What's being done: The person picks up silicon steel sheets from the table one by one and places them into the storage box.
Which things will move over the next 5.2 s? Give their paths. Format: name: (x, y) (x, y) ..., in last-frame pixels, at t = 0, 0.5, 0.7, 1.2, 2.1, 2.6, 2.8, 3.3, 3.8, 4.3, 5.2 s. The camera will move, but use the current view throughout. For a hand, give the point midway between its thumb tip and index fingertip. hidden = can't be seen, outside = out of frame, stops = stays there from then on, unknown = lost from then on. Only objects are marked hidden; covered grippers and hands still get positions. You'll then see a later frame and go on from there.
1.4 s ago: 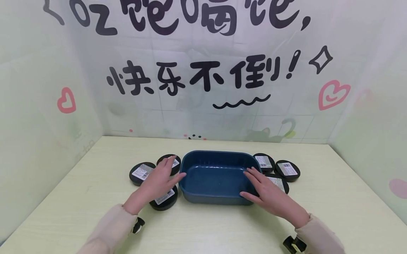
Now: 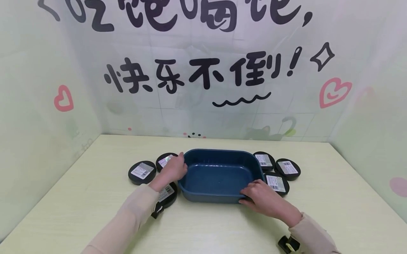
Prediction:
right hand: (235, 200) (235, 200) (235, 199) (233, 197) (262, 177) (266, 177) (267, 178) (265, 178) (260, 182) (260, 188) (266, 190)

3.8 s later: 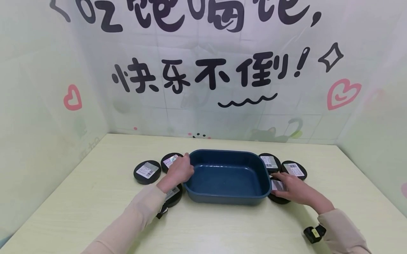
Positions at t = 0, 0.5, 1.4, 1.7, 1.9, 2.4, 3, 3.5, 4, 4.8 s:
black round disc with label: (280, 188) (279, 193) (281, 192) (284, 186) (286, 179) (275, 171) (255, 171) (246, 174) (242, 177) (241, 178)
right hand: (266, 183) (265, 190) (272, 191) (274, 186) (275, 179) (263, 170) (245, 170) (237, 173) (234, 175) (233, 177)

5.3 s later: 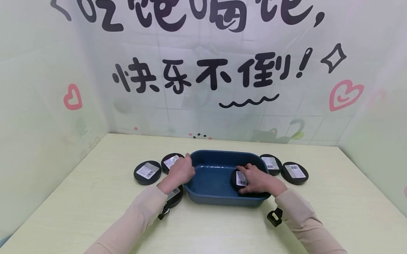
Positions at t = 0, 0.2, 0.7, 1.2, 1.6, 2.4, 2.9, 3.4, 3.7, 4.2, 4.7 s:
right hand: (233, 179) (233, 179) (233, 179) (234, 177) (235, 173) (254, 162) (267, 164) (274, 168) (277, 170) (281, 176) (283, 173)

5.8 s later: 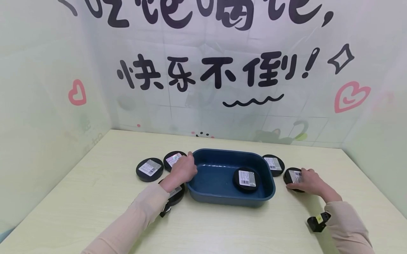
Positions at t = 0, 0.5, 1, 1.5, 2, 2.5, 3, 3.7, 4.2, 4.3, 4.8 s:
black round disc with label: (296, 179) (299, 181) (301, 180) (297, 173) (290, 168) (280, 164) (266, 163) (252, 168) (248, 171) (247, 172) (246, 176)
right hand: (289, 181) (292, 183) (295, 180) (291, 174) (282, 168) (272, 163) (258, 162) (244, 167) (240, 171) (240, 171) (239, 176)

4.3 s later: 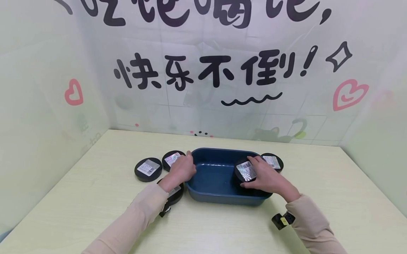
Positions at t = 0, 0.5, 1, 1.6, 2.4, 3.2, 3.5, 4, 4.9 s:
right hand: (239, 170) (238, 175) (237, 175) (235, 174) (236, 173) (237, 167) (241, 162) (254, 154) (266, 157)

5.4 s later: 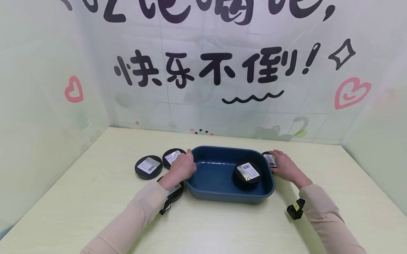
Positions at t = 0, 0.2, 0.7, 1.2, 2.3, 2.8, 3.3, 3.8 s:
black round disc with label: (272, 161) (271, 161) (271, 161) (272, 163) (277, 170) (279, 171) (279, 165) (280, 158)
right hand: (263, 160) (262, 160) (262, 160) (265, 161) (269, 170) (271, 172) (273, 164) (273, 156)

